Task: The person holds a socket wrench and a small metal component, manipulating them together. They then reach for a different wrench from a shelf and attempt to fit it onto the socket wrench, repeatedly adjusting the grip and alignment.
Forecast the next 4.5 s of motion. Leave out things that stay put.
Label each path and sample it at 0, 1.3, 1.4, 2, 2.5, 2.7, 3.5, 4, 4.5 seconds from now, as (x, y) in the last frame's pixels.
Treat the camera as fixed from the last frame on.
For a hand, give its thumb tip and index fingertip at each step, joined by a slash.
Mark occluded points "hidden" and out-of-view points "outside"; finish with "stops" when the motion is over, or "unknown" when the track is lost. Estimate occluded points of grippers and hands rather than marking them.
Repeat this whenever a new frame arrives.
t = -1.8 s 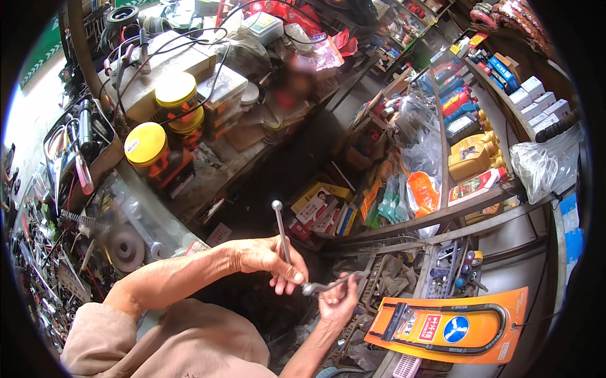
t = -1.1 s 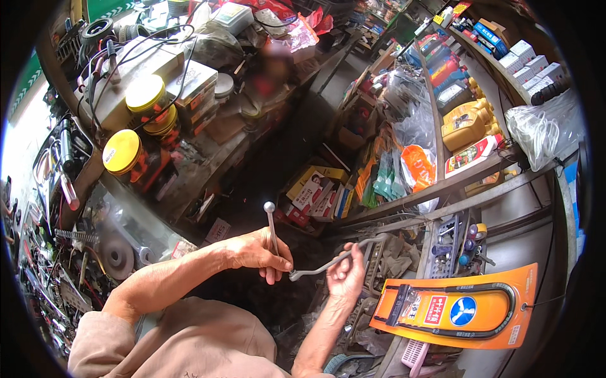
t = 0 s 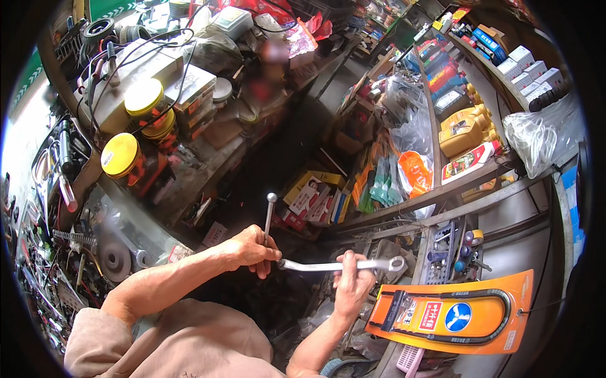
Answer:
L-shaped silver socket wrench: (268, 227) (265, 265) (265, 263) (248, 222) (263, 252) (264, 247) (267, 253) (247, 222) (265, 251)
offset double ring wrench: (341, 266) (317, 280) (322, 278) (318, 283) (328, 271) (346, 274) (329, 273) (323, 280) (338, 273)
left hand: (280, 255)/(275, 260) (284, 292)/(278, 299) (281, 293)/(274, 300) (279, 235)/(281, 245) (282, 284)/(278, 293) (282, 270)/(277, 280) (281, 281)/(277, 289) (281, 234)/(286, 244) (281, 281)/(277, 291)
right hand: (351, 253)/(340, 261) (326, 261)/(316, 267) (332, 258)/(325, 268) (332, 297)/(321, 285) (340, 256)/(328, 262) (348, 264)/(342, 266) (335, 261)/(326, 267) (337, 289)/(323, 275) (344, 260)/(337, 262)

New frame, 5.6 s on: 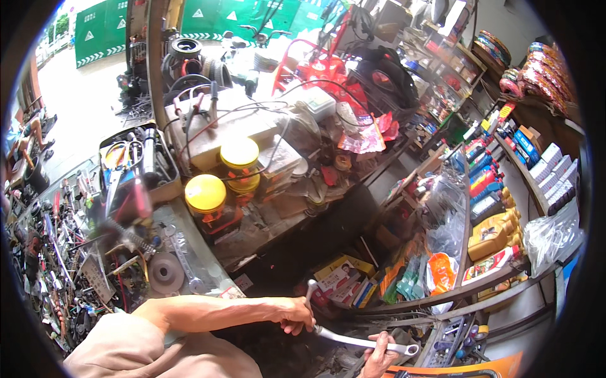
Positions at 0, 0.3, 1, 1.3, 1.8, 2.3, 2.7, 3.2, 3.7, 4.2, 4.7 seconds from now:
L-shaped silver socket wrench: (308, 302) (302, 289) (297, 285) (302, 290) (302, 290) (299, 289) (300, 289) (296, 289) (302, 306) (295, 317) (295, 329)
offset double ring wrench: (365, 343) (341, 349) (412, 352) (470, 345) (477, 347) (473, 352) (478, 355) hidden hidden hidden hidden
small metal sleeve nut: hidden (342, 309) (335, 306) (337, 312) (333, 313) (330, 312) (328, 314) (326, 315) (315, 336) (297, 350) (289, 361)
left hand: (312, 324)/(309, 330) (331, 302)/(335, 312) (324, 302)/(326, 312) (326, 308)/(328, 316) (325, 310)/(324, 317) (323, 307)/(322, 315) (322, 310)/(320, 316) (318, 312)/(316, 317) (311, 334)/(308, 333) (293, 345)/(288, 342) (291, 354)/(284, 349)
right hand: (383, 333)/(370, 337) (361, 352)/(345, 347) (411, 361)/(414, 355) (479, 335)/(485, 330) (482, 335)/(477, 343) (480, 340)/(472, 347) (477, 344)/(473, 355) (472, 333)/(486, 343) (323, 341)/(306, 346) (293, 351)/(293, 356) (288, 362)/(284, 363)

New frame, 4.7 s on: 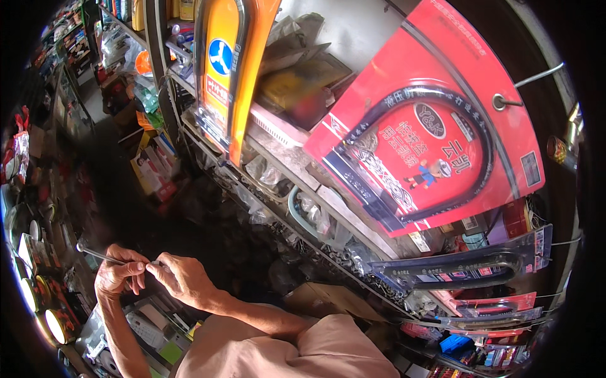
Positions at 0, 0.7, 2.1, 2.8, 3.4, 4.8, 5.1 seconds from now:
L-shaped silver socket wrench: (115, 261) (179, 245) (192, 274) (195, 274) (191, 278) stops
small metal sleeve nut: (155, 265) (211, 268) (237, 283) (236, 289) (232, 291) (226, 286) (232, 289)
left hand: (143, 264)/(147, 267) (201, 260)/(198, 260) (214, 280)/(211, 281) (216, 285)/(212, 286) stops
right hand: (153, 268)/(162, 268) (214, 267)/(223, 275) (237, 287)/(236, 288) (235, 282)/(239, 295) (228, 293)/(234, 293) (226, 280)/(229, 288) (233, 284)/(233, 288)

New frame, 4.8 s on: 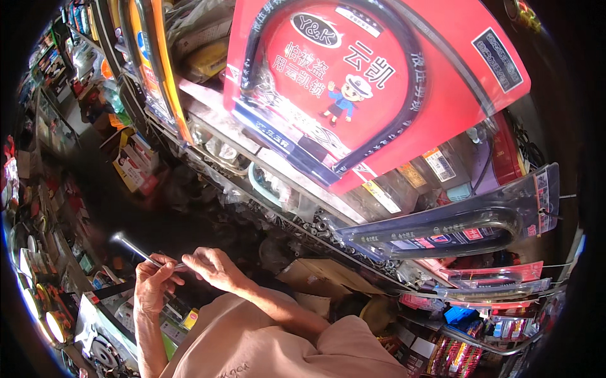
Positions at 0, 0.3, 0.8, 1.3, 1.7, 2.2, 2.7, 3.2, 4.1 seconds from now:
L-shaped silver socket wrench: (147, 257) (151, 258) (152, 258) (152, 259) (152, 258) (151, 256) (150, 258) (153, 257) (161, 253)
small metal sleeve nut: (188, 266) (193, 267) (198, 262) (308, 225) (325, 223) hidden hidden hidden hidden
round metal bushing: hidden hidden hidden hidden hidden hidden (324, 230) (278, 240) (188, 275)
left hand: (170, 264)/(172, 265) (173, 265)/(176, 266) (173, 264)/(176, 266) (173, 265)/(176, 267) (174, 265)/(176, 268) (172, 264)/(174, 267) (172, 264)/(175, 267) (175, 265)/(176, 267) (180, 271)/(192, 266)
right hand: (185, 258)/(192, 268) (191, 261)/(195, 266) (197, 267)/(197, 264) (305, 226)/(312, 228) (319, 224)/(333, 230) (319, 227)/(329, 225) (328, 229)/(326, 234) (289, 227)/(265, 243) (184, 281)/(189, 266)

